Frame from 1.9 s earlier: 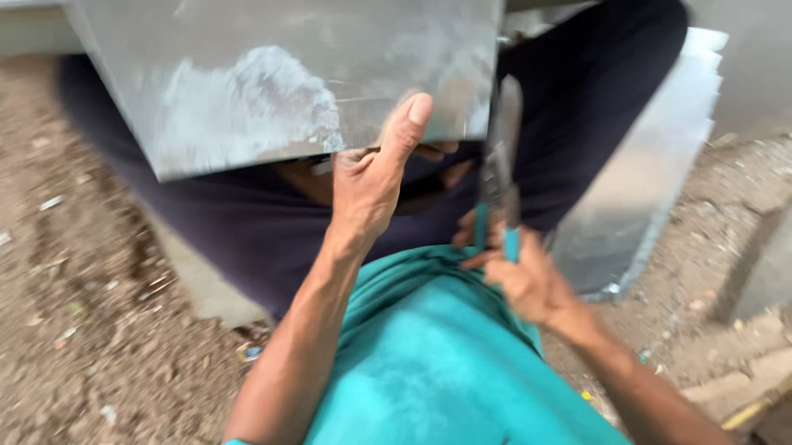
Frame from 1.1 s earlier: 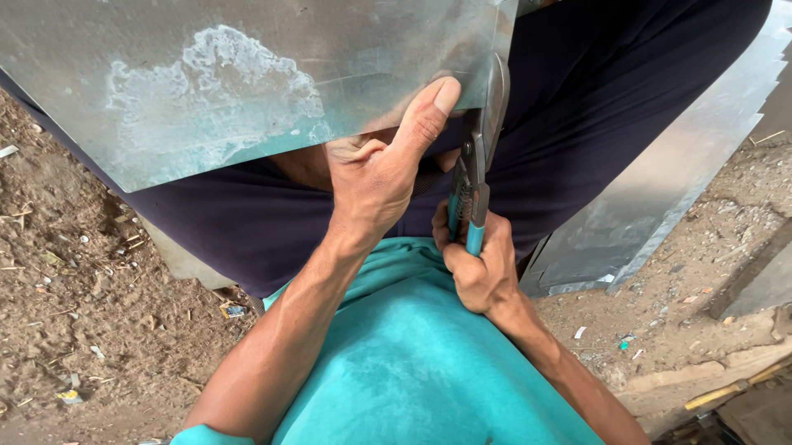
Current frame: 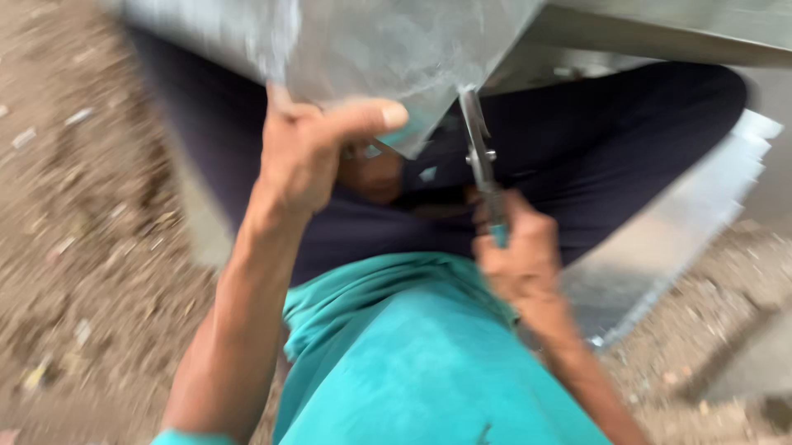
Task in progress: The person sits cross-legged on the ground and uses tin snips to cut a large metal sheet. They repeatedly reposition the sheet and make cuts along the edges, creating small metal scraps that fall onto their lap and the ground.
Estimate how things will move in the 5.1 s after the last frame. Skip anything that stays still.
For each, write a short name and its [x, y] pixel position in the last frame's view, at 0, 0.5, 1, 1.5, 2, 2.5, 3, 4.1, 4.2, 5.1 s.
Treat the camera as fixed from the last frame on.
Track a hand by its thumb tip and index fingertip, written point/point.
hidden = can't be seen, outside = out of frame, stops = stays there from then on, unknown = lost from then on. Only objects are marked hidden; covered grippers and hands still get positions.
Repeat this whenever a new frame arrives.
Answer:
tin snips with teal handles: [483, 167] [457, 174] [392, 154] [413, 158] [405, 161] [443, 171] [496, 195] [532, 207] [505, 209] [489, 215]
metal sheet with white blotch: [359, 49] [313, 28] [318, 37] [338, 35] [369, 51] [382, 36] [417, 14] [393, 56] [377, 52] [369, 78]
left hand: [412, 104]/[396, 100] [312, 147]/[285, 113] [266, 136]/[228, 77] [285, 132]/[255, 71] [344, 127]/[312, 79] [351, 132]/[344, 84] [385, 119]/[360, 71] [459, 156]/[453, 152] [476, 158]/[473, 152] [475, 151]/[473, 136]
right hand: [480, 226]/[480, 213] [483, 252]/[461, 224] [426, 244]/[395, 196] [433, 254]/[410, 202] [407, 263]/[391, 204] [455, 263]/[440, 239] [496, 271]/[479, 261] [499, 283]/[487, 251] [478, 291]/[462, 250] [468, 294]/[453, 258]

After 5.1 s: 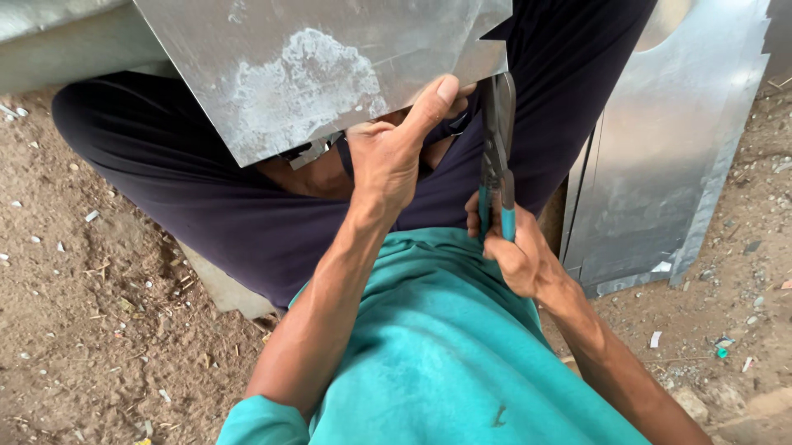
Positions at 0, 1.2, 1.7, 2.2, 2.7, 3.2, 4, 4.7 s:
tin snips with teal handles: [497, 161] [404, 159] [433, 161] [492, 182] [413, 128] [380, 102] [541, 143] [481, 127]
metal sheet with white blotch: [322, 62] [435, 11] [415, 9] outside outside outside outside outside
left hand: [442, 96]/[444, 83] [324, 130]/[305, 105] [285, 89]/[285, 92] [507, 74]/[489, 37] [239, 116]/[232, 97] [216, 126]/[204, 130] outside [351, 81]/[363, 69]
right hand: [494, 245]/[473, 214] [452, 234]/[425, 204] [490, 216]/[485, 214] [496, 227]/[492, 222] [481, 193]/[451, 171] [440, 144]/[417, 126] [581, 208]/[571, 204] [528, 206]/[500, 185]

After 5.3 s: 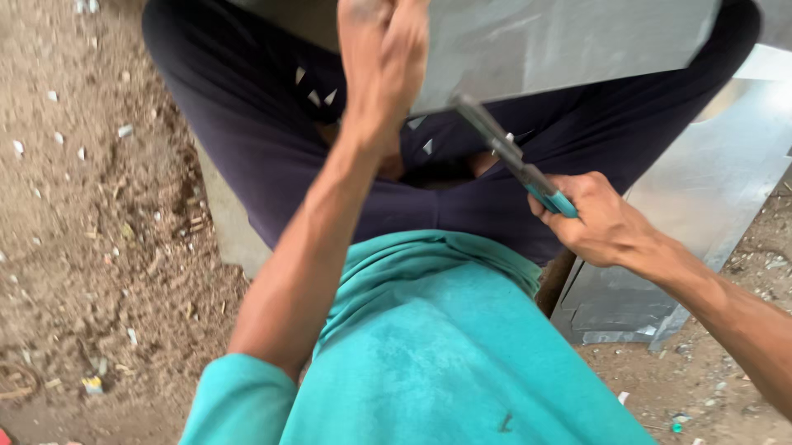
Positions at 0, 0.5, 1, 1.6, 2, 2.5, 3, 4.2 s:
tin snips with teal handles: [514, 158] [549, 172] [551, 164] [486, 155] [474, 142] [490, 133] [548, 156] [547, 177]
metal sheet with white blotch: [551, 43] outside [345, 20] [468, 26] [472, 27] [472, 32] outside outside
left hand: outside/[397, 13] [566, 68]/[552, 58] [567, 74]/[556, 62] [409, 115]/[373, 52] [395, 108]/[355, 42] [390, 120]/[372, 49] [543, 68]/[543, 65] [668, 47]/[656, 78]
right hand: [551, 218]/[548, 218] [521, 252]/[504, 222] [522, 242]/[508, 233] [528, 234]/[479, 176] [514, 220]/[469, 165] [536, 196]/[522, 186] [524, 243]/[504, 199] [535, 242]/[526, 235]

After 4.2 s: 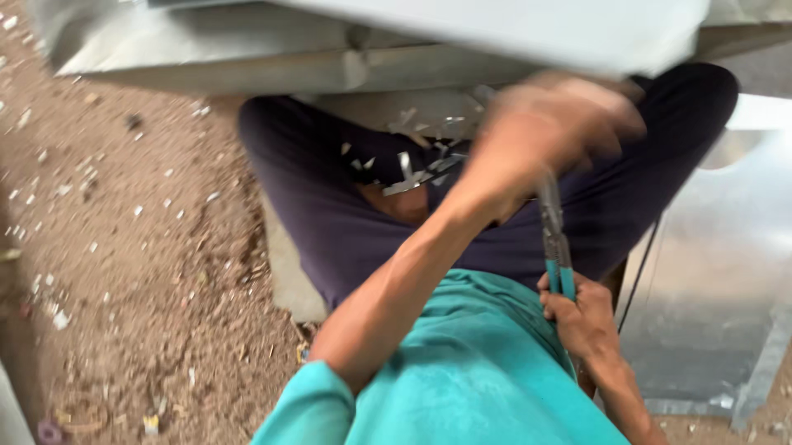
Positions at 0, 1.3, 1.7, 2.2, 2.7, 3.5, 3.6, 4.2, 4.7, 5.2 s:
tin snips with teal handles: [554, 237] [480, 245] [498, 216] [521, 214] [540, 206] [443, 197] [446, 195] [486, 209] [518, 216] [520, 215]
metal sheet with white blotch: [520, 27] [714, 171] [728, 250] stops
metal sheet with speckled corner: hidden outside outside outside outside [339, 85] [343, 85] [335, 88] [406, 109] [402, 112]
left hand: [587, 120]/[595, 143] [735, 214]/[758, 179] [726, 399]/[738, 313] [489, 4]/outside [297, 53]/[259, 39] [351, 158]/[368, 149] [353, 161]/[370, 151] [354, 135]/[373, 165] [487, 155]/[490, 145] [487, 159]/[492, 151]
right hand: [550, 297]/[542, 292] [487, 289]/[486, 278] [500, 280]/[488, 274] [519, 272]/[506, 269] [545, 265]/[534, 249] [453, 265]/[445, 245] [455, 261]/[448, 243] [511, 266]/[498, 248] [497, 280]/[488, 240] [500, 277]/[492, 259]

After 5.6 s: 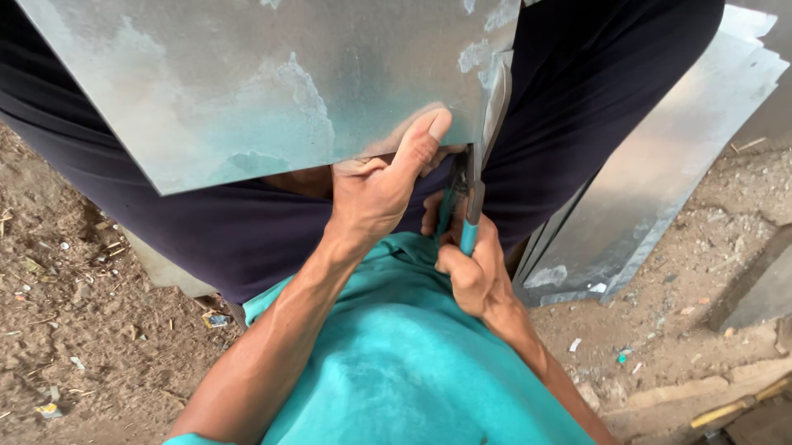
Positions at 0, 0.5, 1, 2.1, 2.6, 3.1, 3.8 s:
tin snips with teal handles: [476, 167] [482, 160] [480, 180] [432, 107] [418, 153] [445, 166] [489, 177]
metal sheet with speckled corner: [285, 80] [290, 73] [228, 49] [254, 39] [315, 50] [313, 48] outside
left hand: [438, 130]/[444, 114] [445, 131]/[450, 120] [312, 126]/[269, 96] [239, 146]/[193, 87] [311, 131]/[270, 75] [328, 136]/[294, 73] [363, 89]/[335, 88]
right hand: [447, 256]/[432, 223] [444, 240]/[435, 228] [486, 246]/[477, 242] [489, 181]/[482, 167] [439, 255]/[416, 201] [467, 250]/[457, 240] [499, 253]/[484, 247]

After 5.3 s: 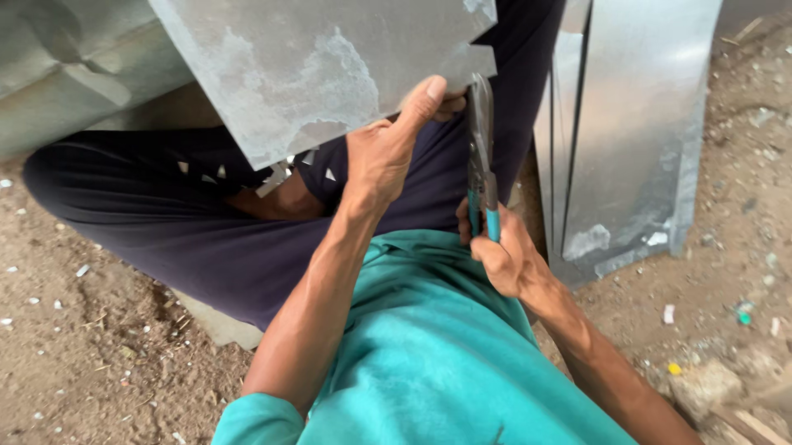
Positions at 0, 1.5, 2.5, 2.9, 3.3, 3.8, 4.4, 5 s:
tin snips with teal handles: [481, 163] [392, 167] [424, 150] [323, 132] [365, 106] [511, 108] [410, 125] [428, 114]
metal sheet with speckled corner: [334, 62] [376, 27] outside outside [82, 26] outside outside hidden
left hand: [435, 95]/[442, 86] [273, 148]/[235, 126] [130, 139]/[140, 114] [164, 181]/[156, 165] [100, 177]/[107, 170] [196, 40]/[255, 97] [250, 109]/[266, 95] unknown
right hand: [480, 247]/[464, 221] [431, 220]/[434, 217] [470, 213]/[456, 202] [391, 174]/[365, 157] [426, 118]/[442, 116] [530, 173]/[517, 178] [465, 194]/[442, 174] [494, 162]/[491, 164]

